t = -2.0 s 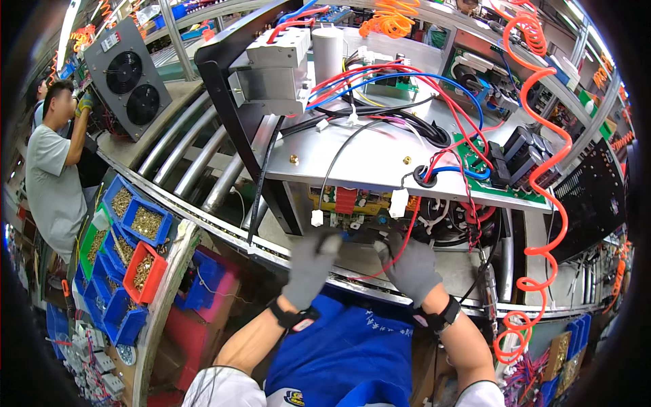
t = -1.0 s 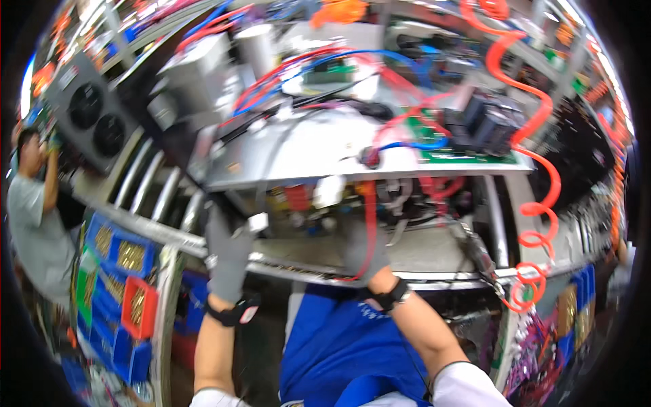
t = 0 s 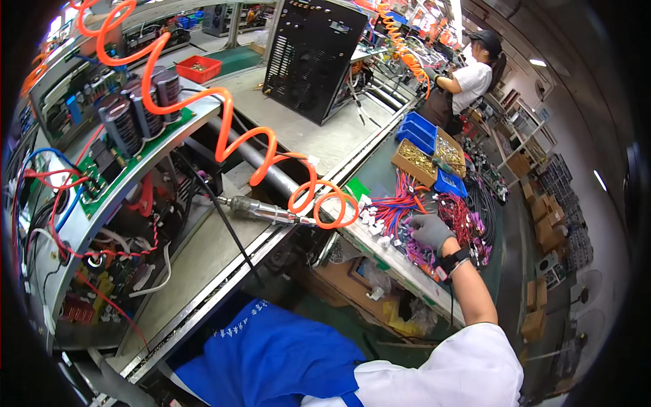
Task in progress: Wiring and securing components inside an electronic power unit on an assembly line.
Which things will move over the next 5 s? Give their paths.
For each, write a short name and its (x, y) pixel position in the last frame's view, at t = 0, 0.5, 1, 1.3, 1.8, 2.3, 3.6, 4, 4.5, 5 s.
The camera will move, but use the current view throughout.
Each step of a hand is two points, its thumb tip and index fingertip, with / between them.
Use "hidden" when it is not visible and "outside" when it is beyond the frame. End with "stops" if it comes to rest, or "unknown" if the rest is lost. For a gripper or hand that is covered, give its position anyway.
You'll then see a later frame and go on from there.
short purple-sleeved lead with white connector: hidden (408, 224) (207, 356) (184, 340) (180, 325) (177, 319) (173, 317) (175, 307) (168, 308) (162, 309)
left hand: (85, 348)/(73, 348) (91, 359)/(72, 361) (202, 371)/(191, 362) (186, 351)/(195, 349) (203, 345)/(196, 339) (173, 336)/(181, 332) (173, 327)/(187, 324) (179, 323)/(172, 316) unknown
right hand: (414, 232)/(411, 225) (410, 227)/(406, 218) (219, 362)/(208, 355) (186, 345)/(191, 347) (183, 329)/(183, 325) (182, 324)/(181, 321) (176, 312)/(182, 318) (173, 303)/(178, 311) (177, 284)/(174, 271) (195, 290)/(186, 268)

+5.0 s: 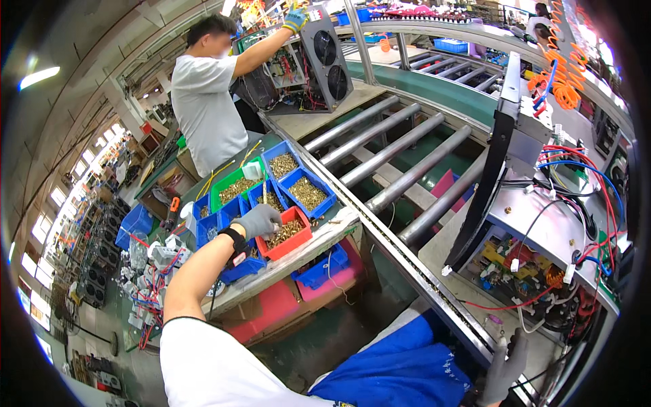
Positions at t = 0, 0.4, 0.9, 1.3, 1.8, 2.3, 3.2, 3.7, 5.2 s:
red wire with ring terminal: (514, 305) (514, 305) (514, 305) (514, 305) (514, 305) (514, 305) (491, 270) (495, 269) (498, 284)
black cable with ring terminal: (556, 361) (556, 361) (556, 361) (556, 361) (556, 361) (556, 361) (556, 361) (556, 361) (536, 340)
left hand: (278, 230)/(281, 227) (368, 286)/(375, 281) (500, 352)/(501, 347) (475, 356)/(469, 361) (483, 315)/(477, 308) (485, 324)/(480, 324) (473, 282)/(469, 285) (474, 285)/(473, 288) (452, 359)/(461, 357)
right hand: (505, 344)/(519, 332) (515, 352)/(527, 341) (512, 375)/(523, 366) (469, 365)/(477, 358) (480, 348)/(483, 344) (479, 340)/(484, 334) (474, 328)/(466, 325) (465, 325)/(457, 324) (474, 350)/(463, 344)

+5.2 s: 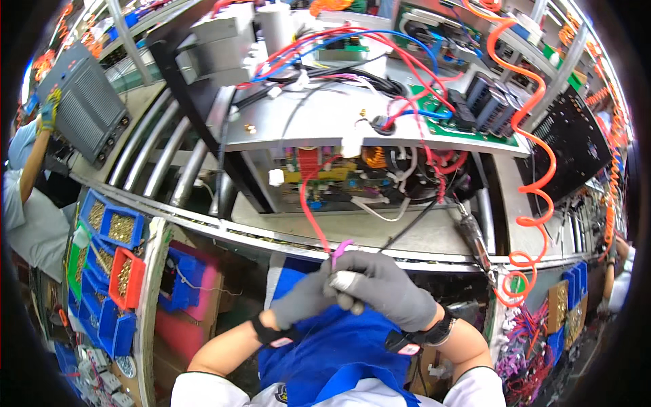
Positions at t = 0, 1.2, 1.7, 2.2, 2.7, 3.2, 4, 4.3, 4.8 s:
short purple-sleeved lead with white connector: (342, 249) (317, 204) (310, 204) (306, 210) (338, 211) (301, 196) (309, 191) (309, 190) hidden
red wire with ring terminal: (305, 203) (277, 186) (269, 188) (266, 177) (285, 183) (261, 174) (265, 175) (262, 179) (281, 164)
black cable with ring terminal: (412, 224) (432, 209) (439, 217) (398, 214) (399, 203) (401, 203) (413, 205) (398, 200) hidden
twisted red and black wire: (432, 163) (432, 163) (432, 163) (432, 163) (432, 163) (425, 168) (381, 170) stops
left hand: (340, 290)/(350, 281) (337, 230)/(339, 238) (338, 235)/(345, 237) (319, 225)/(325, 223) (329, 222)/(324, 208) (306, 209)/(302, 205) (310, 207)/(304, 201) (309, 204)/(302, 206) (305, 199)/(305, 196)
right hand: (337, 277)/(324, 277) (335, 222)/(329, 211) (333, 225)/(329, 215) (348, 236)/(345, 221) (338, 231)/(347, 217) (450, 180)/(453, 176) (439, 179)/(445, 176) (356, 221)/(357, 209) (304, 198)/(313, 194)

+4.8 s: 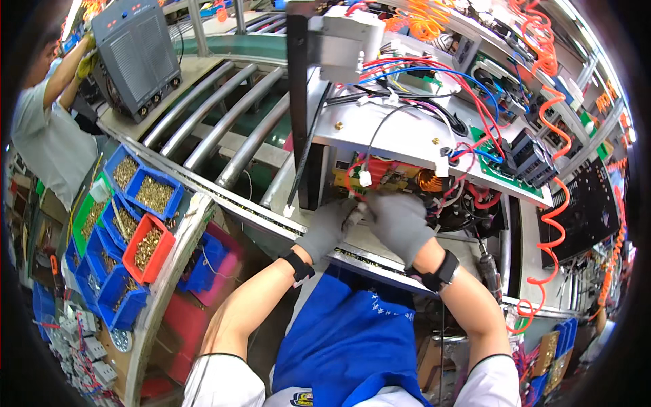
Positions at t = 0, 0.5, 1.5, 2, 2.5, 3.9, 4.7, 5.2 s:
silver pneumatic screwdriver: (489, 274) (489, 274) (489, 274) (489, 274) (489, 274) (405, 323) (388, 309) (354, 286)
orange coiled air hose: (559, 193) (559, 193) (559, 193) (559, 193) (559, 193) (552, 245) (538, 260) (501, 244)
short purple-sleeved lead with white connector: hidden hidden (380, 203) (369, 213) (366, 216) (373, 205) (363, 203) (360, 201)
red wire with ring terminal: (351, 173) (354, 164) (354, 167) hidden hidden (342, 156) (318, 146) (315, 147)
left hand: (359, 210)/(356, 207) (364, 206)/(359, 199) (370, 209)/(364, 200) (348, 218)/(347, 209) (346, 213)/(344, 202) (363, 202)/(348, 205) (354, 199)/(341, 200) (351, 195)/(340, 193)
right hand: (364, 210)/(372, 207) (377, 209)/(381, 202) (381, 214)/(389, 207) (425, 284)/(438, 268) (511, 302)/(511, 288) (409, 340)/(382, 308) (360, 333)/(387, 272) (326, 327)/(338, 270)

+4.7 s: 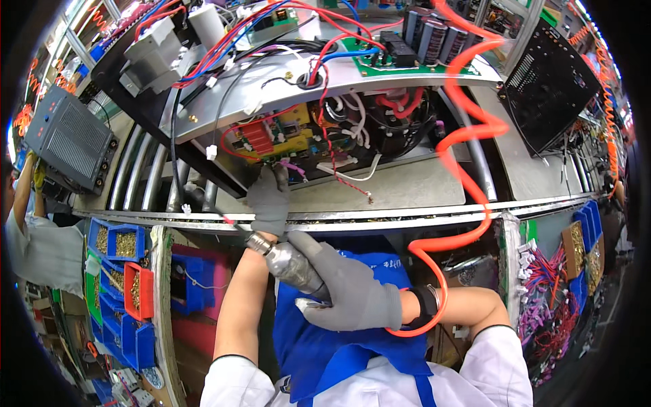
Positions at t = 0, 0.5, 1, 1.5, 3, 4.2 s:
silver pneumatic screwdriver: (297, 271) (253, 257) (234, 255) (327, 275) (304, 263) (295, 262)
orange coiled air hose: (458, 148) (358, 150) (355, 148) (393, 132) (385, 129) (382, 132)
short purple-sleeved lead with white connector: (292, 167) (290, 167) (292, 163) (302, 164) (306, 166) (293, 174)
red wire with ring terminal: (225, 137) (224, 139) (225, 135) (239, 135) (239, 136) hidden
left hand: (280, 167)/(270, 174) (277, 165)/(268, 168) (283, 168)/(272, 166) (291, 167)/(279, 171) (295, 168)/(285, 171) (287, 168)/(283, 158)
right hand: (304, 301)/(298, 229) (255, 304)/(251, 245) (236, 295)/(229, 240) (316, 289)/(317, 247) (294, 263)/(302, 238) (285, 255)/(290, 239)

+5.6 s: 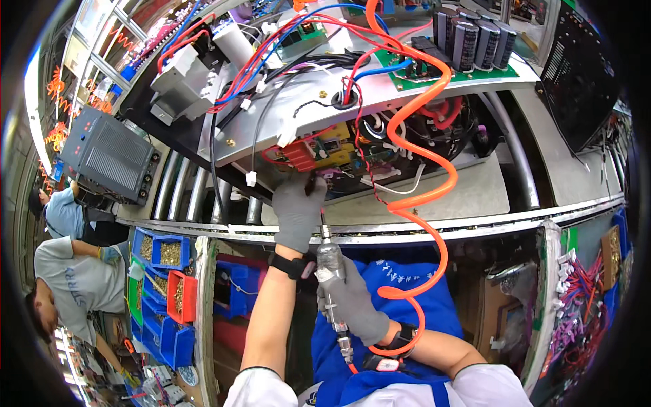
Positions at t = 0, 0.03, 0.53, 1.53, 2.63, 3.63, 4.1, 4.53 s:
silver pneumatic screwdriver: (331, 277) (332, 277) (330, 276) (387, 285) (447, 242) (440, 281) (453, 291) (477, 276)
orange coiled air hose: (417, 151) (418, 151) (417, 154) (451, 162) (449, 159) (509, 126) (520, 134) (537, 133)
left hand: (322, 181)/(314, 176) (321, 181)/(314, 175) (319, 182)/(310, 178) (339, 229)/(328, 215) (435, 291)/(422, 318) (334, 192)/(316, 193) (347, 180)/(343, 182) (403, 220)/(395, 218)
right hand: (318, 272)/(322, 262) (319, 272)/(322, 261) (320, 273)/(321, 260) (373, 290)/(377, 271) (487, 241)/(476, 231) (456, 306)/(428, 264) (469, 314)/(442, 273) (492, 298)/(470, 264)

